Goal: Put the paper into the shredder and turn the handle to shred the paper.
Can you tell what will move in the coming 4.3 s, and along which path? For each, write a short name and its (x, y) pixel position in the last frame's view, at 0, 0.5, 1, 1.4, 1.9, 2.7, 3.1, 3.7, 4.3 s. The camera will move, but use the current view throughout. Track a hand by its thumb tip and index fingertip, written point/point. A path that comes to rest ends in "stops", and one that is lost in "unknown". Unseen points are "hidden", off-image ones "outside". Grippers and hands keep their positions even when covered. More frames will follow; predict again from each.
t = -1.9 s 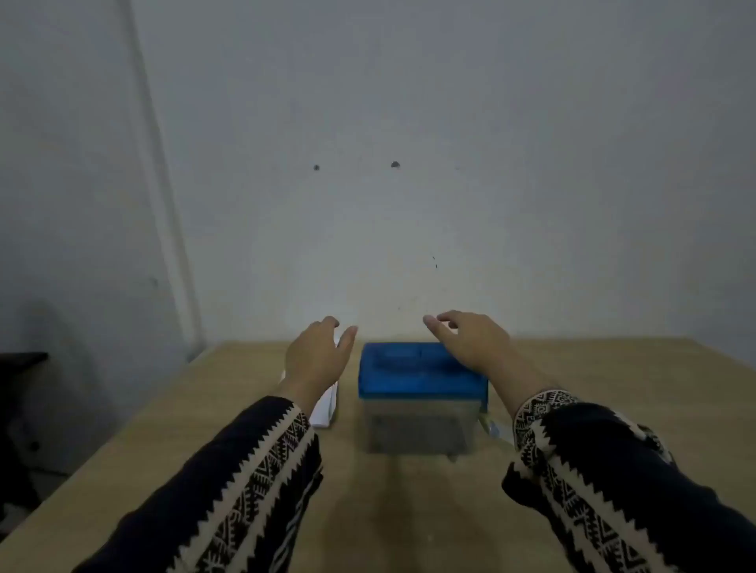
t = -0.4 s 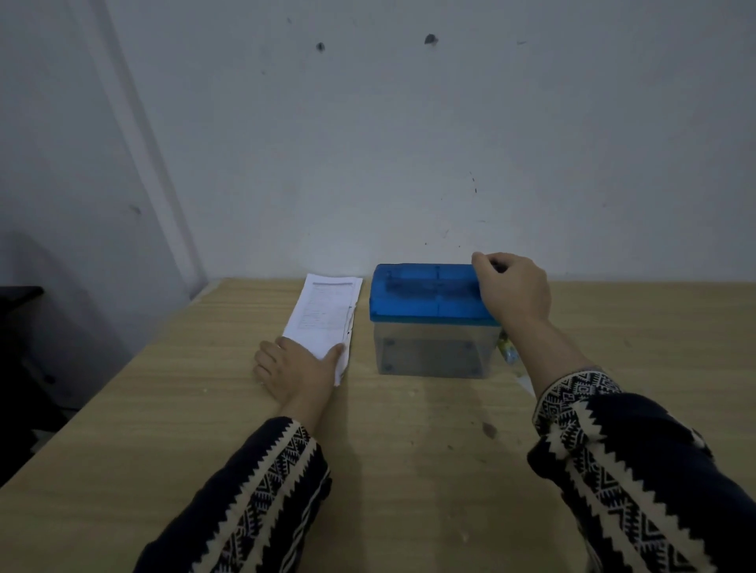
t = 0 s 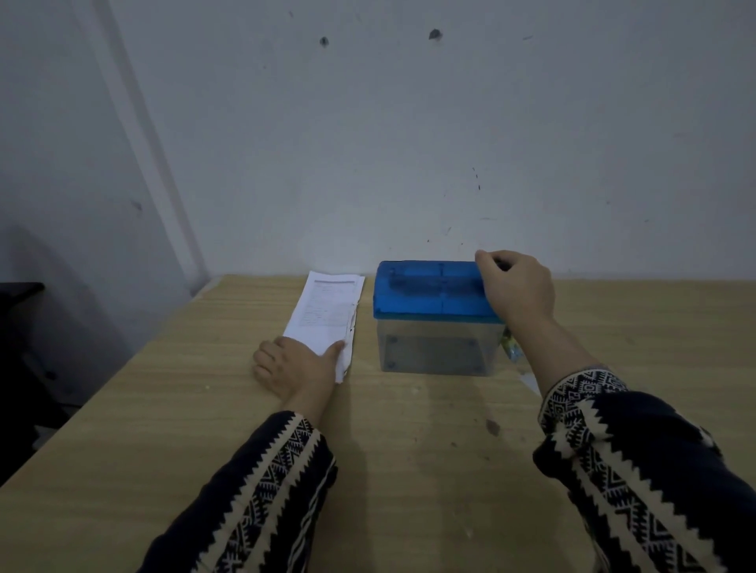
printed white paper sheet: (325, 314) (332, 318) (330, 315) (330, 314) (332, 314) (345, 286) (424, 215) (434, 225) (438, 236)
left hand: (341, 341)/(283, 350) (308, 339)/(283, 328) (349, 339)/(316, 342) (350, 343)/(321, 339) (344, 337)/(328, 343) (323, 252)/(328, 266) (400, 211)/(425, 241) (406, 215)/(409, 239) (411, 224)/(401, 252)
right hand: (485, 249)/(479, 261) (483, 250)/(477, 260) (484, 250)/(478, 262) (485, 251)/(478, 262) (485, 251)/(477, 263) (473, 249)/(480, 251) (446, 202)/(431, 246) (451, 206)/(449, 206) (457, 248)/(463, 258)

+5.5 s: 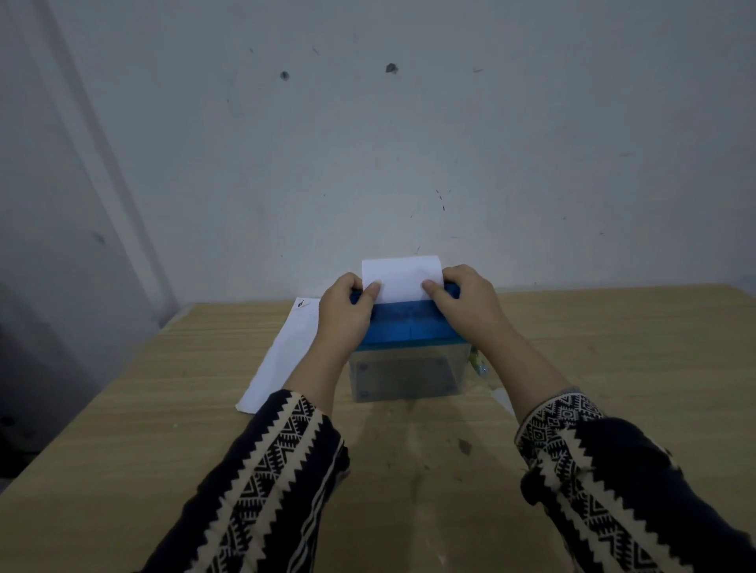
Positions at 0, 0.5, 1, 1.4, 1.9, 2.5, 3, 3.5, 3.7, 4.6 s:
printed white paper sheet: (402, 279) (404, 281) (405, 283) (405, 284) (404, 284) (407, 286) (410, 288) (413, 289) (412, 289) (409, 282)
left hand: (373, 279)/(364, 297) (373, 280)/(367, 293) (377, 281)/(370, 289) (377, 280)/(370, 288) (378, 281)/(369, 290) (378, 281)/(369, 289) (382, 283)/(373, 291) (386, 284)/(375, 292) (391, 284)/(375, 292) (395, 283)/(375, 294)
right hand: (427, 281)/(436, 289) (449, 290)/(467, 332) (443, 300)/(475, 335) (438, 302)/(488, 320) (484, 325)/(474, 299) (488, 278)/(477, 294) (475, 254)/(478, 282) (464, 318)/(472, 326) (476, 298)/(469, 319) (471, 303)/(485, 320)

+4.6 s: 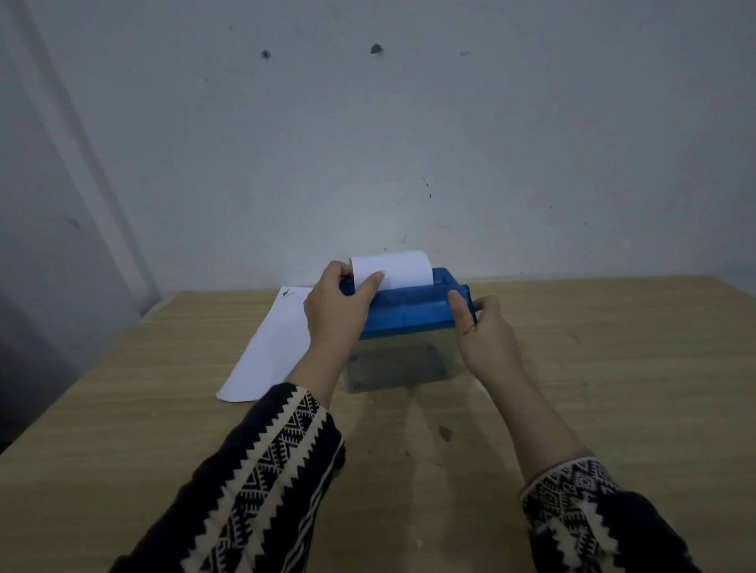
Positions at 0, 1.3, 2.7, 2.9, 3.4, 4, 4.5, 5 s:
printed white paper sheet: (392, 269) (396, 273) (400, 264) (401, 252) (400, 265) (400, 258) (402, 248) (402, 256)
left hand: (378, 270)/(358, 281) (389, 274)/(373, 271) (394, 273)/(375, 281) (396, 274)/(378, 276) (393, 273)/(379, 278) (393, 272)/(380, 271) stops
right hand: (453, 290)/(468, 308) (444, 263)/(452, 277) (500, 272)/(503, 324) (508, 266)/(482, 296) (504, 283)/(472, 291) (451, 235)/(453, 276) (453, 302)/(446, 309) (471, 288)/(461, 301)

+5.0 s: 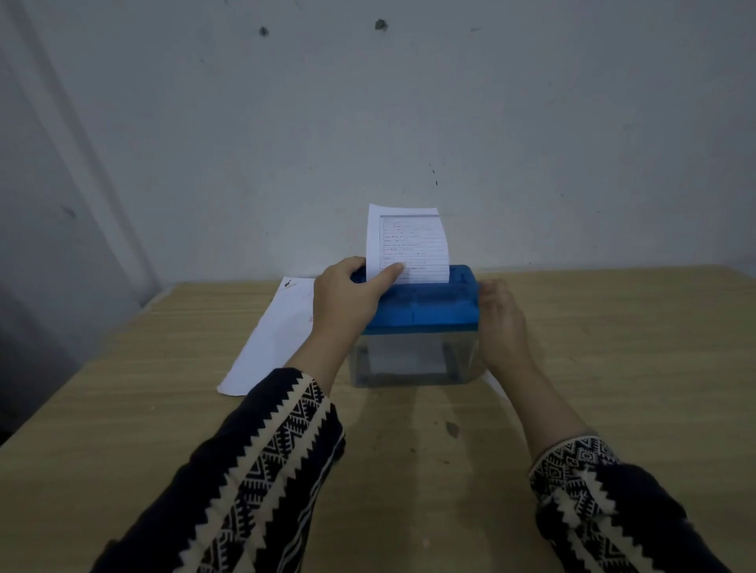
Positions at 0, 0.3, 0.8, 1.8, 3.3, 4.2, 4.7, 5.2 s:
printed white paper sheet: (408, 246) (405, 232) (408, 232) (409, 237) (412, 251) (413, 258) (414, 264) (415, 270)
left hand: (397, 259)/(383, 259) (399, 261)/(386, 263) (400, 262)/(386, 261) (399, 263)/(386, 259) (382, 248)/(382, 279) (407, 257)/(392, 268) stops
right hand: (480, 279)/(469, 293) (471, 279)/(474, 315) (458, 279)/(489, 290) (502, 254)/(484, 277) (484, 274)/(478, 296) (494, 241)/(492, 253) (465, 267)/(464, 272) (496, 305)/(487, 350)

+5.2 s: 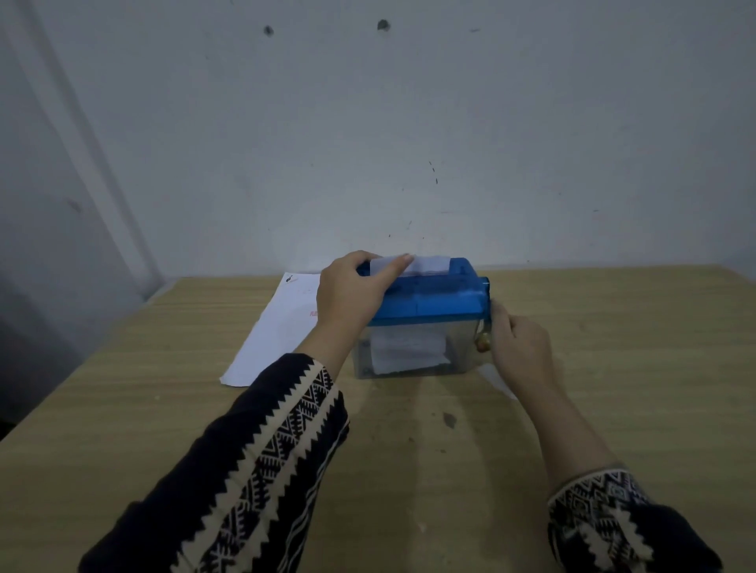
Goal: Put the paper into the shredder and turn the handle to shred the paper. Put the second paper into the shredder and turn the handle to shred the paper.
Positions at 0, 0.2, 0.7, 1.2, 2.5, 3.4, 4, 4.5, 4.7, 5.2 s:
printed white paper sheet: (413, 266) (409, 349) stops
white paper sheet with red stamp: (279, 327) (279, 327) (279, 327) (279, 327) (279, 327) (288, 325) (291, 329) (292, 325) (302, 317) (369, 212)
left hand: (408, 253)/(390, 269) (410, 257)/(390, 263) (410, 261)/(390, 264) (409, 257)/(389, 263) (305, 300)/(302, 310) (301, 345)/(255, 360) (309, 352)/(246, 349) (294, 340)/(263, 344) (288, 308)/(276, 316) (350, 191)/(349, 181)
right hand: (492, 300)/(484, 344) (488, 291)/(498, 328) (472, 218)/(478, 249) (461, 305)/(457, 323) (476, 324)/(500, 324) (474, 325)/(494, 326) stops

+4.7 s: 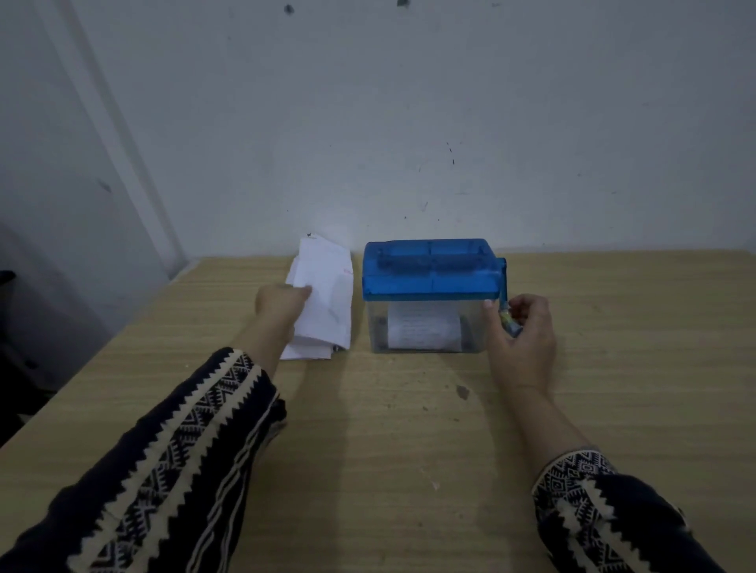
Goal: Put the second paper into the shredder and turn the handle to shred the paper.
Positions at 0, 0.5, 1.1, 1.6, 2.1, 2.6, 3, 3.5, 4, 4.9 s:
white paper sheet with red stamp: (321, 292) (389, 186) (421, 216) (424, 221) (430, 220) stops
left hand: (308, 285)/(296, 292) (370, 169)/(369, 159) (392, 200)/(395, 187) (401, 203)/(399, 191) (407, 209)/(407, 203) (412, 209)/(414, 214) (412, 214)/(411, 226) (411, 213)/(394, 240) (415, 216)/(403, 239) (415, 220)/(415, 229)
right hand: (490, 301)/(508, 303) (489, 301)/(505, 304) (489, 301)/(505, 304) (490, 301)/(505, 303) (499, 304)/(510, 308) (498, 303)/(507, 307) (498, 304)/(509, 307) (518, 302)/(520, 290) (516, 294)/(518, 271) (519, 288)/(513, 262)

